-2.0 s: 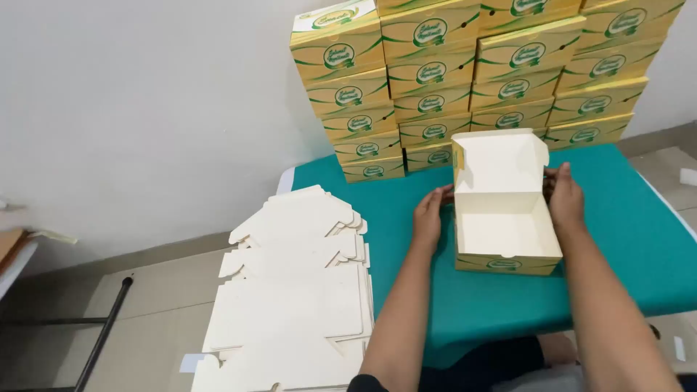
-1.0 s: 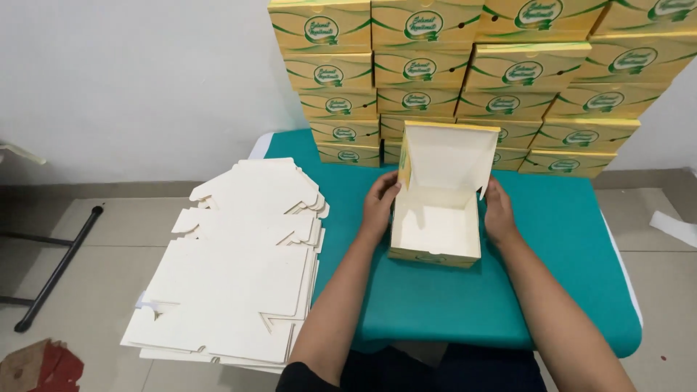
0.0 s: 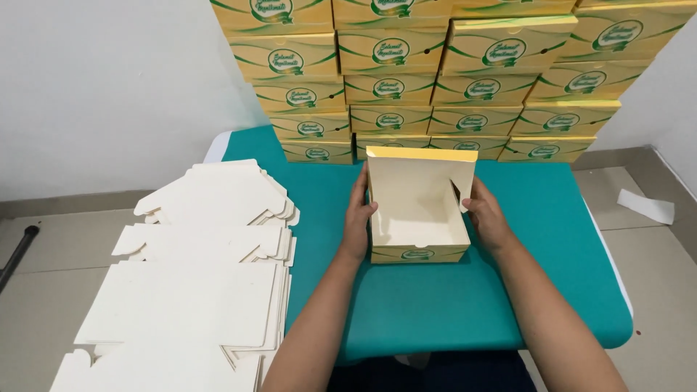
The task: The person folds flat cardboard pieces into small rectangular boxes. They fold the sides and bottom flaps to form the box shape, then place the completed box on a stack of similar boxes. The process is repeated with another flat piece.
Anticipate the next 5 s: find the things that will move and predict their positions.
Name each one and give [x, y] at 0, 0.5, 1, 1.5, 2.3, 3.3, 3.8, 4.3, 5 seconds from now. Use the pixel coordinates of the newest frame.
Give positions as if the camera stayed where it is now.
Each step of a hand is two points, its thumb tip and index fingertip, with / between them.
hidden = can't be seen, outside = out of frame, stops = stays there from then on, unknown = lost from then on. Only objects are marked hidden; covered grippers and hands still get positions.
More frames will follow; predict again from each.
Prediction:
yellow snack box with lid: [419, 211] [413, 210] [413, 209] [413, 208] [420, 197] [422, 190] [422, 190] [348, 135] outside
left hand: [378, 196]/[366, 161] [375, 201]/[364, 159] [372, 202]/[363, 160] [369, 199]/[363, 160] [380, 207]/[374, 164] [393, 199]/[392, 188] [393, 191]/[377, 170] [287, 210]/[262, 156] outside
right hand: [461, 199]/[457, 167] [457, 205]/[456, 164] [456, 209]/[448, 161] [454, 209]/[450, 161] [452, 196]/[454, 155] [445, 203]/[440, 173] [440, 222]/[451, 162] [404, 188]/[409, 112] outside

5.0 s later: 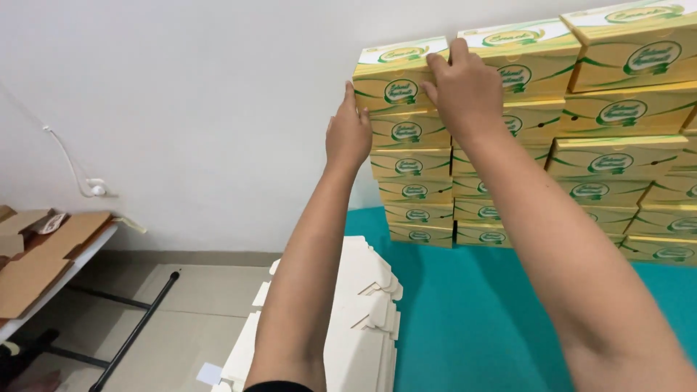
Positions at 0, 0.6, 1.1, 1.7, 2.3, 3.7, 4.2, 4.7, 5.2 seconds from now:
die-cut cardboard box blank, white with yellow printed side: [338, 321] [317, 341] [313, 347] [310, 345] [397, 366] [530, 345] [525, 347] [522, 353] [525, 345]
left hand: [362, 109]/[346, 82] outside/[252, 381] outside outside outside outside outside outside outside
right hand: [422, 83]/[434, 56] outside outside outside outside outside outside [595, 374]/[596, 369] [561, 373]/[552, 349]

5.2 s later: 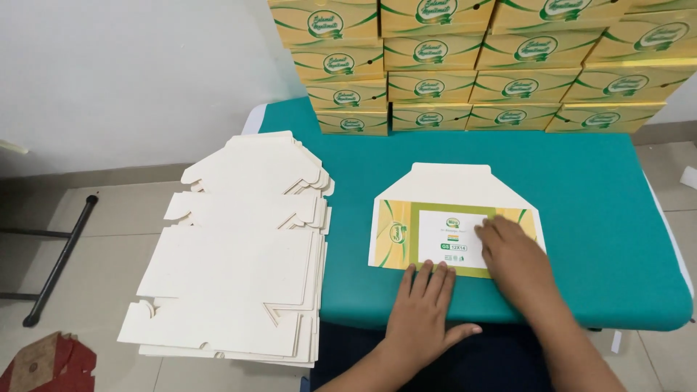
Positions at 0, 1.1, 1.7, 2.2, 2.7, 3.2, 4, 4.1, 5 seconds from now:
die-cut cardboard box blank, white with yellow printed side: [453, 223] [457, 230] [471, 250] [467, 218] [470, 222] [470, 222] [473, 218] [472, 215] [484, 222]
left hand: [482, 330]/[453, 269] [439, 320]/[397, 268] [426, 308]/[384, 249] [475, 327]/[453, 267] [472, 327]/[455, 267] [472, 332]/[454, 267] [472, 339]/[452, 268] [472, 340]/[453, 269] [403, 281]/[414, 273]
right hand: [484, 244]/[479, 225] [496, 297]/[501, 273] [521, 297]/[511, 276] [492, 263]/[486, 242] [492, 283]/[485, 276] [528, 289]/[515, 279] [571, 191]/[603, 187] [551, 194]/[549, 193] [450, 298]/[440, 266]

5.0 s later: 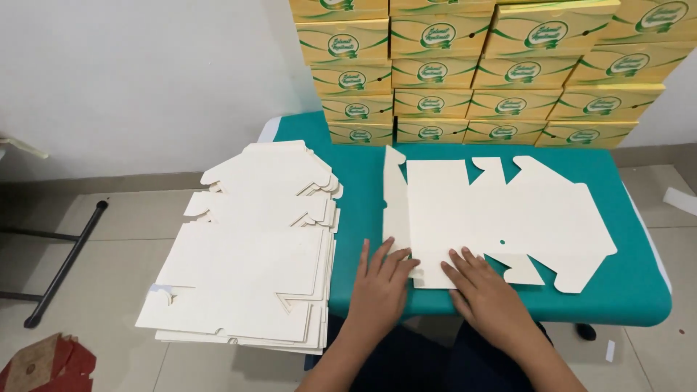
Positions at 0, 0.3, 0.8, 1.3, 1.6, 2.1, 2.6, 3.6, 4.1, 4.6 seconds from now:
die-cut cardboard box blank, white with yellow printed side: [479, 220] [478, 218] [477, 219] [476, 218] [476, 219] [477, 216] [482, 214] stops
left hand: [407, 272]/[416, 264] [388, 249]/[375, 220] [394, 247]/[393, 242] [401, 247]/[395, 243] [399, 249]/[395, 244] [392, 247]/[393, 239] [392, 247]/[397, 237] [396, 247]/[397, 238] [411, 253]/[403, 235] [426, 265]/[418, 238]
right hand: [449, 293]/[440, 263] [416, 292]/[414, 262] [420, 275]/[414, 262] [417, 283]/[417, 265] [411, 278]/[425, 264] [403, 274]/[419, 271] [418, 293]/[415, 261] [425, 287]/[413, 266] [446, 248]/[441, 225] [422, 265]/[417, 243]

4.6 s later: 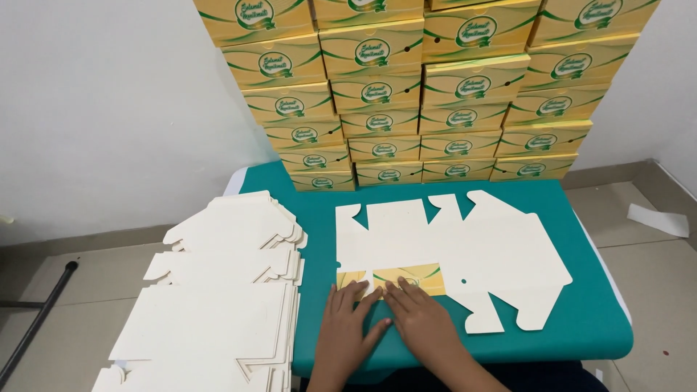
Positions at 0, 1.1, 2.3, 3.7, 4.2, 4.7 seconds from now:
left hand: [389, 318]/[380, 289] [385, 316]/[381, 288] [386, 316]/[382, 289] [387, 315]/[384, 289] [391, 315]/[387, 291] [383, 300]/[380, 298]
right hand: [391, 314]/[384, 292] [472, 303]/[475, 271] [473, 307]/[470, 285] [511, 331]/[516, 287] [515, 334]/[516, 292] [542, 325]/[521, 291]

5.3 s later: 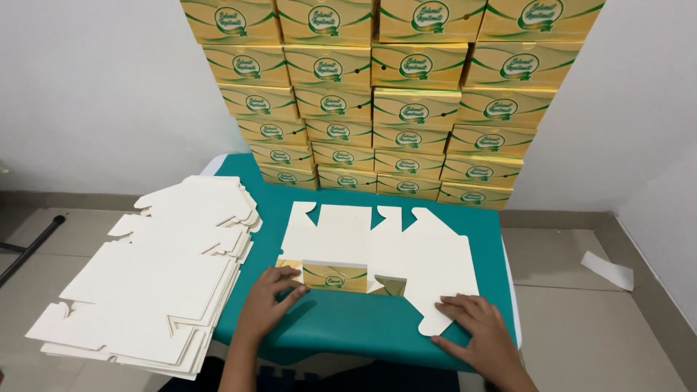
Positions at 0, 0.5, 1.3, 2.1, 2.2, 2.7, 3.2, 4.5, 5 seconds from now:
die-cut cardboard box blank, white with yellow printed side: [376, 255] [376, 249] [359, 247] [360, 250] [361, 250] [360, 250] [359, 248] [375, 278] [364, 266]
left hand: [304, 289]/[307, 288] [308, 294]/[308, 287] [398, 333]/[397, 292] [413, 329]/[398, 288] [421, 333]/[405, 290] [430, 360]/[420, 291] [429, 368]/[419, 291] [377, 352]/[390, 347] [274, 293]/[255, 268]
right hand: [434, 340]/[436, 304] [436, 333]/[436, 303] [413, 285]/[418, 264] [425, 318]/[429, 295] [425, 319]/[430, 296] [438, 316]/[457, 288] [425, 308]/[435, 274] [469, 346]/[434, 317] [356, 355]/[347, 322]

